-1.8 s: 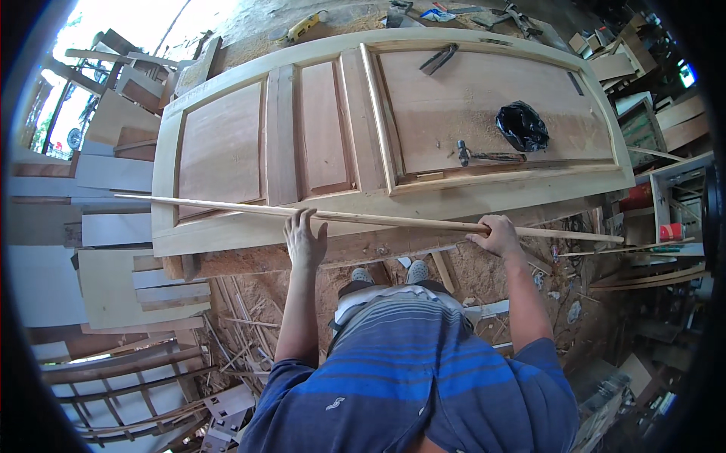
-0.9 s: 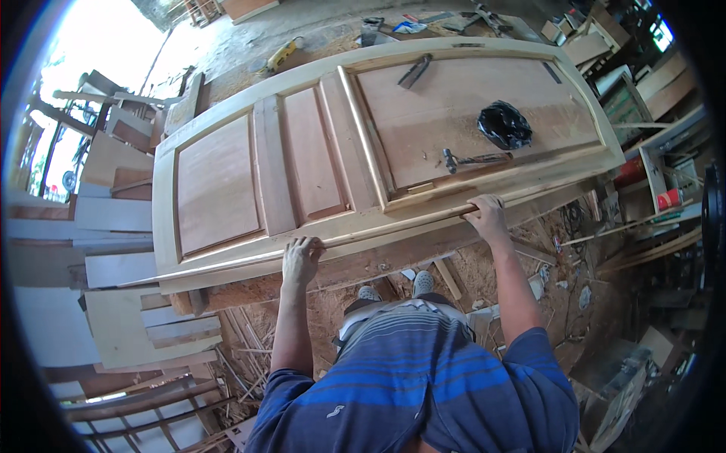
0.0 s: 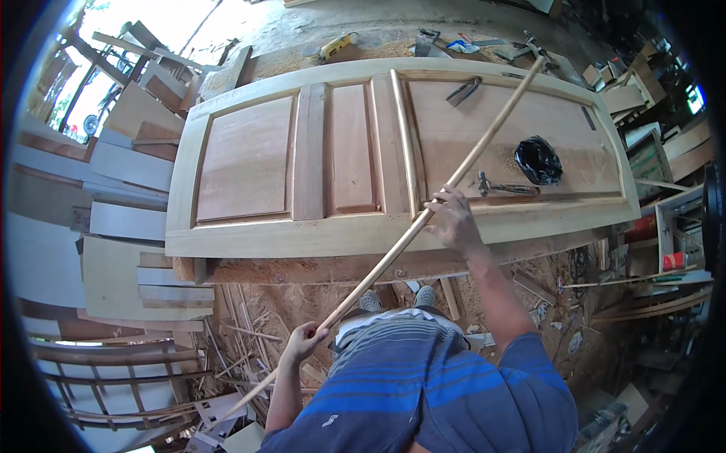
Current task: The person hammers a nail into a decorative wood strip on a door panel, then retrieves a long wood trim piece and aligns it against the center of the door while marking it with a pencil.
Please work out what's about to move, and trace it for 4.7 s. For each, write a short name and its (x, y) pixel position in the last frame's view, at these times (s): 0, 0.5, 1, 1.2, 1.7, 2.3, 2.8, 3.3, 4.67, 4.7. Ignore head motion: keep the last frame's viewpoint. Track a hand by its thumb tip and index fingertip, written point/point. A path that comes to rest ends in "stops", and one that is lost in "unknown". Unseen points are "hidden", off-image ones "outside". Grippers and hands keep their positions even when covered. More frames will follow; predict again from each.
long thin wood trim strip: (386, 262) (354, 255) (340, 265) (338, 266) (337, 270) (338, 272) (342, 271) (344, 271) (336, 278) (335, 279)
left hand: (328, 331)/(323, 336) (320, 376)/(314, 375) (319, 384)/(313, 386) (318, 386)/(312, 387) (310, 378)/(312, 385) (315, 377)/(313, 386) (319, 383)/(306, 384) (324, 383)/(312, 381) (315, 373)/(316, 379) (315, 372)/(317, 379)
right hand: (429, 227)/(430, 207) (358, 255)/(356, 246) (342, 269)/(339, 259) (339, 270)/(337, 260) (338, 269)/(333, 258) (341, 271)/(336, 259) (348, 262)/(344, 257) (348, 258)/(346, 256) (339, 262)/(335, 251) (339, 261)/(335, 250)

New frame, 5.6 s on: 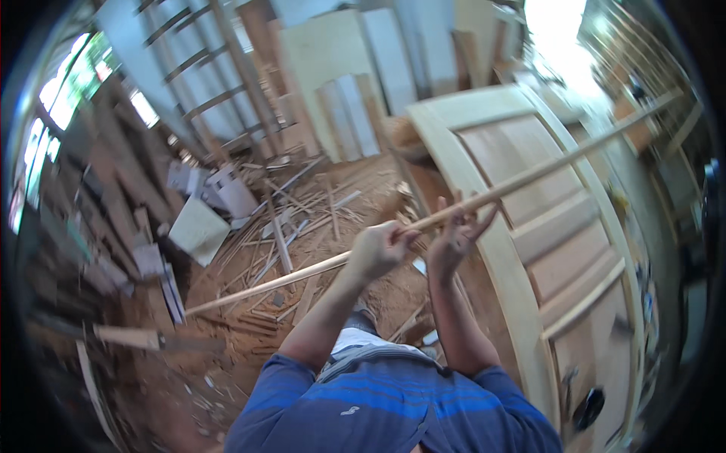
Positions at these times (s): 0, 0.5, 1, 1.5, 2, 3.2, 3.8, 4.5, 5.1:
long thin wood trim strip: (403, 232) (229, 170) (201, 113) (190, 60) (189, 60) (190, 44) stops
left hand: (417, 233)/(407, 236) (261, 166)/(255, 162) (226, 141)/(220, 136) (231, 222)/(233, 224) (213, 184)/(214, 187) (189, 79)/(181, 80) (185, 83)/(187, 81) (181, 83)/(184, 84) (180, 84)/(181, 85)
right hand: (459, 209)/(499, 203) (320, 12)/(305, 18) outside (188, 13)/(187, 15) (183, 29)/(183, 33) (194, 54)/(195, 47) (185, 72)/(186, 73) (182, 74)/(184, 73) (180, 75)/(180, 74)

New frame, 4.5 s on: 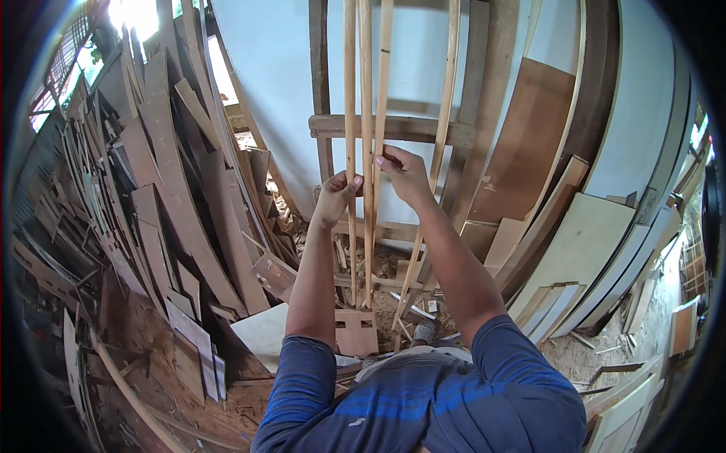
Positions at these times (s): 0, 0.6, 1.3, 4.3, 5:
long thin wood trim strip: (381, 119) (391, 114) (385, 122) (504, 213) (504, 118)
long thin wood trim strip: (351, 119) (340, 115) (361, 58) stops
long thin wood trim strip: (366, 119) (377, 114) (354, 123) (372, 191) (412, 74)
left hand: (360, 177)/(364, 179) (352, 169)/(348, 163) (363, 192)/(367, 186) (347, 17)/(370, 28) (396, 183)/(402, 186)

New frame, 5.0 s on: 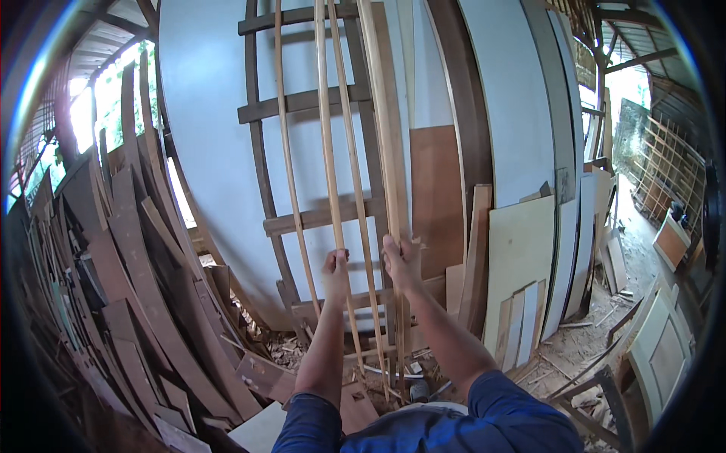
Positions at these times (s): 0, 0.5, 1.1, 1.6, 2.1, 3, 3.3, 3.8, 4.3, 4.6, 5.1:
long thin wood trim strip: (389, 176) (400, 176) (461, 179) (575, 211) (603, 272) hidden hidden hidden hidden hidden hidden
long thin wood trim strip: (330, 170) (325, 168) (349, 169) (323, 171) (443, 156) hidden hidden hidden hidden hidden hidden
left hand: (340, 251)/(345, 254) (341, 245)/(338, 243) (364, 243)/(347, 236) (340, 253)/(334, 250) (603, 300)/(604, 289) unknown
right hand: (386, 239)/(387, 253) (400, 249)/(394, 266) (445, 248)/(433, 266) (556, 289)/(540, 307) (600, 339)/(584, 352) (666, 365)/(668, 362) (654, 387)/(658, 385) unknown

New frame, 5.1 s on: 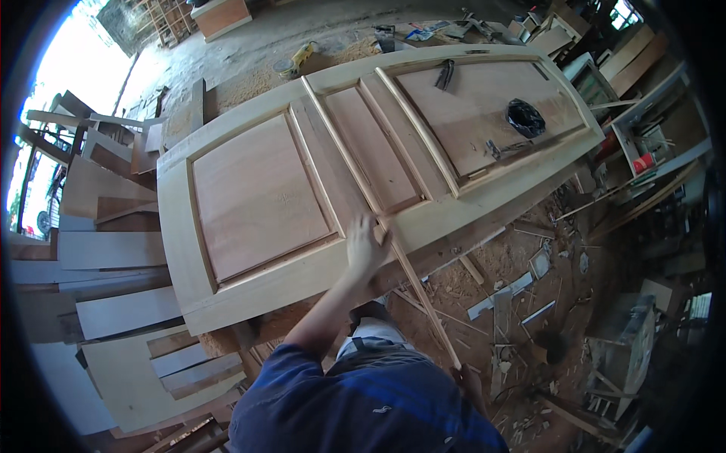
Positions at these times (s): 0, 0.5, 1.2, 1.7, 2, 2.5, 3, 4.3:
long thin wood trim strip: (399, 251) (387, 251) (393, 254) (398, 261) (400, 270) (405, 283) (404, 286) (396, 292)
left hand: (391, 231)/(377, 214) (358, 186)/(343, 166) (369, 187)/(352, 162) (366, 186)/(348, 161) unknown
right hand: (452, 371)/(458, 373) (471, 393)/(476, 394) (463, 399)/(470, 402) (461, 388)/(468, 391) (459, 390)/(464, 392) (454, 390)/(459, 396) (453, 390)/(457, 397) (435, 399)/(443, 401)

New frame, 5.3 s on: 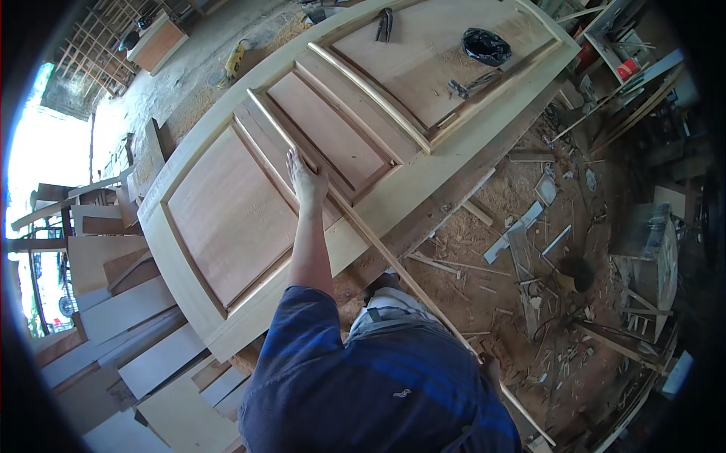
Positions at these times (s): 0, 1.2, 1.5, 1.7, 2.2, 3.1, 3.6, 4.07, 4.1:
long thin wood trim strip: (390, 258) (372, 273) (367, 294) (364, 258) (379, 305) (373, 364) (254, 308) (361, 309) (372, 304)
left hand: (318, 165)/(293, 147) (299, 239)/(289, 231) (283, 275)/(281, 267) (310, 300)/(311, 291) (404, 339)/(406, 326) (100, 432)/(59, 315) (142, 348)/(131, 247) (232, 448)/(140, 320) outside/(146, 326)
right hand: (470, 356)/(478, 358) (494, 349)/(499, 345) (490, 351)/(494, 347) (481, 346)/(484, 342) (464, 348)/(465, 341) (380, 336)/(377, 322) (279, 335)/(252, 274) (421, 139)/(408, 123) (426, 133)/(414, 118)

